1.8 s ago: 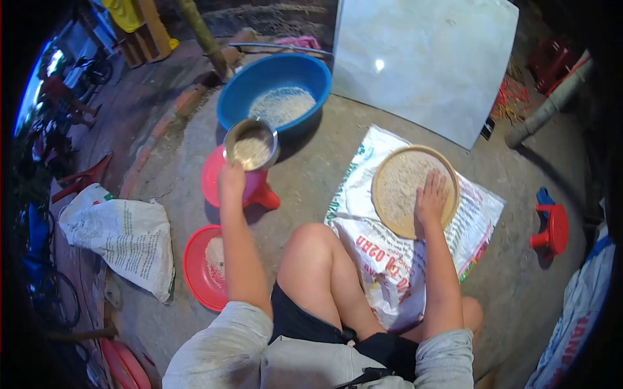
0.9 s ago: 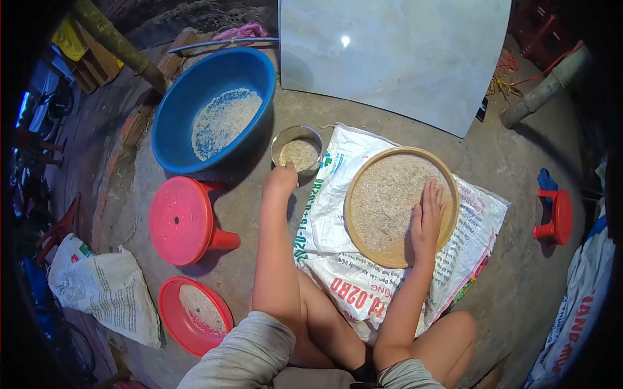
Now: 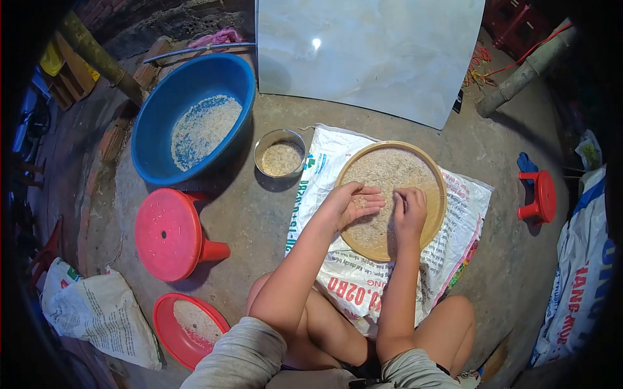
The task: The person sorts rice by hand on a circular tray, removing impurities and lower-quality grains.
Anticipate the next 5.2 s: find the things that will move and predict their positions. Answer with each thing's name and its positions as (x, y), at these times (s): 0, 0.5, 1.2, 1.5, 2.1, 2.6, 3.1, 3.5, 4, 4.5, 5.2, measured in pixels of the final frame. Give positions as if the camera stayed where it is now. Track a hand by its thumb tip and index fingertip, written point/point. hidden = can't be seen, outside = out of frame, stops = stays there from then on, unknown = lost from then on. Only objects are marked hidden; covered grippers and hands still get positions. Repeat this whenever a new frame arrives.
left hand: (359, 184)/(376, 192) (349, 174)/(365, 178) (286, 151)/(270, 140) (307, 143)/(303, 135) (345, 147)/(359, 154) (368, 161)/(383, 166) (366, 167)/(384, 174) (351, 157)/(367, 157) (347, 163)/(361, 162) (293, 133)/(296, 129) (364, 164)/(361, 157)
right hand: (399, 197)/(399, 192) (383, 193)/(384, 189) (401, 203)/(408, 187) (398, 203)/(405, 188) (395, 205)/(402, 190) (396, 205)/(402, 191) (397, 210)/(397, 200) (408, 170)/(412, 157) (382, 188)/(382, 180) (416, 187)/(415, 175) (446, 225)/(441, 222)

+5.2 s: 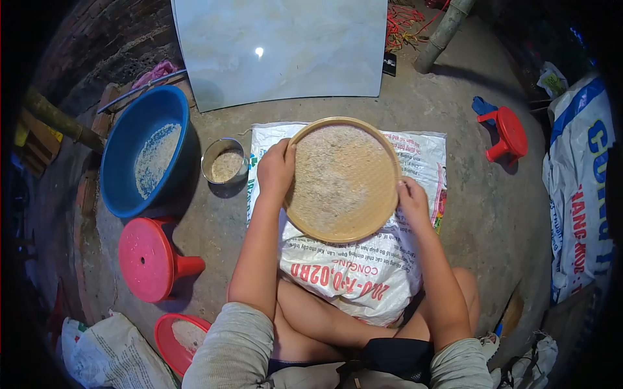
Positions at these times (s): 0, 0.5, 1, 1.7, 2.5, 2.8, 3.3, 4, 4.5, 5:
round woven rice tray: (341, 180) (340, 178) (336, 183) (331, 196) stops
left hand: (293, 146)/(290, 141) (283, 148)/(282, 145) (281, 152)/(284, 150) (293, 162)/(291, 155) (317, 171)/(322, 163) (312, 158)/(313, 154) (310, 148)/(330, 147) (304, 154)/(320, 149) (284, 150)/(297, 141) (306, 148)/(323, 144)
right hand: (400, 183)/(396, 182) (399, 169)/(396, 161) (405, 166)/(404, 156) (380, 176)/(380, 162) (350, 168)/(351, 158) (322, 179)/(324, 173) (317, 169)/(316, 162) (336, 182)/(333, 174) (329, 179)/(329, 166) (315, 172)/(310, 156)

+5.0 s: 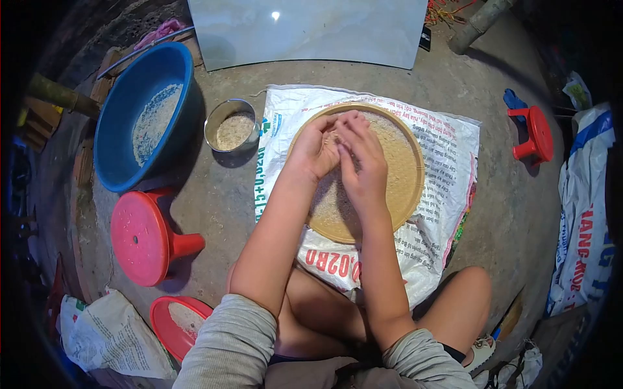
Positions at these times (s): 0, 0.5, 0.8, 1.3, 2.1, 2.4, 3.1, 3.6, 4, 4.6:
left hand: (334, 117)/(354, 115) (237, 114)/(214, 103) (330, 130)/(332, 124) (348, 166)/(354, 159) (349, 191)/(356, 184) (392, 187)/(400, 176) (371, 178)/(374, 173) (371, 150)/(394, 151) (345, 137)/(365, 133) (205, 104)/(224, 92)
right hand: (345, 147)/(341, 127) (364, 155)/(371, 131) (371, 153)/(373, 131) (408, 146)/(398, 134) (430, 150)/(414, 140) (419, 174)/(401, 168) (429, 164)/(414, 155) (399, 155)/(384, 141) (372, 171)/(374, 137) unknown

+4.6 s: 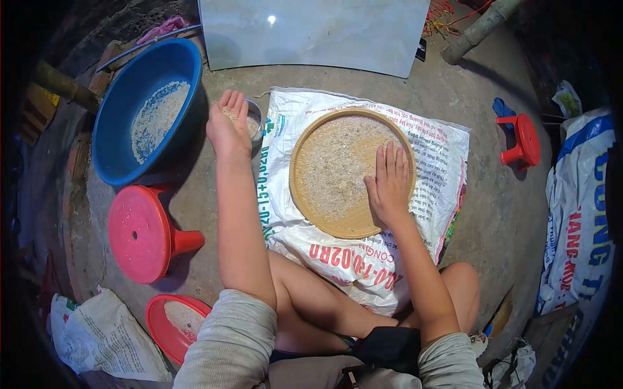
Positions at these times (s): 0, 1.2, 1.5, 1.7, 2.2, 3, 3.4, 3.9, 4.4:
left hand: (216, 101)/(233, 91) (372, 164)/(374, 160) (396, 176)/(401, 168) (382, 163)/(386, 147) (366, 164)/(367, 156) (359, 164)/(361, 156) (371, 178)/(372, 161) (378, 173)/(382, 164) (345, 196)/(325, 181)

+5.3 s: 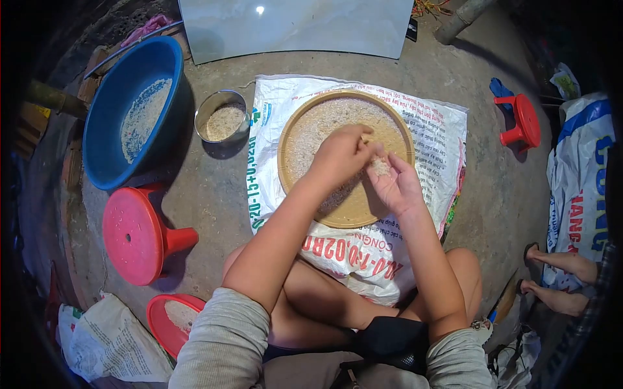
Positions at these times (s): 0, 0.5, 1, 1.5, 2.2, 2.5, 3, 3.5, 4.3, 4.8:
round woven rice tray: (347, 159) (347, 159) (347, 159) (347, 159) (347, 159) (346, 158) (391, 155) (373, 159) (347, 136) (348, 135)
left hand: (377, 147)/(372, 138) (355, 135)/(375, 129) (310, 108)/(320, 106) (212, 109)/(217, 103) (214, 96)/(219, 98) (304, 107)/(294, 99) (337, 111)/(333, 97) (327, 111)/(327, 97) (298, 107)/(295, 97) (297, 108)/(294, 96)
right hand: (390, 152)/(370, 147) (364, 161)/(358, 137) (364, 166)/(376, 135) unknown

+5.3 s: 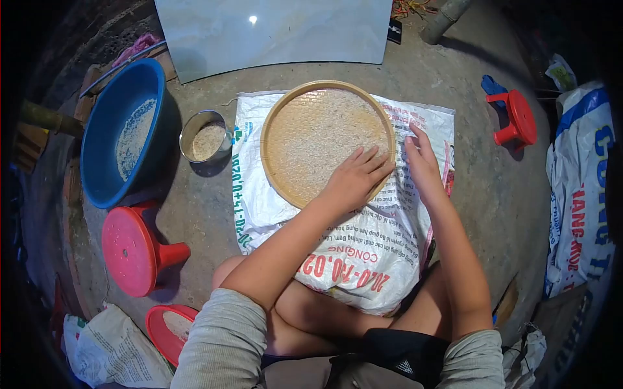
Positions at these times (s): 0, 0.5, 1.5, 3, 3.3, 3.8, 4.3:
left hand: (381, 181)/(392, 161) (361, 161)/(367, 155) (253, 110)/(266, 103) (216, 113)/(191, 111) (309, 119)/(318, 116) (255, 102)/(271, 94) (239, 101)/(231, 101)
right hand: (408, 138)/(408, 127) (409, 149)/(391, 147) (360, 195)/(364, 175) (347, 173)/(337, 153) (349, 161)/(348, 153) (337, 169)/(329, 154) (342, 169)/(337, 160)

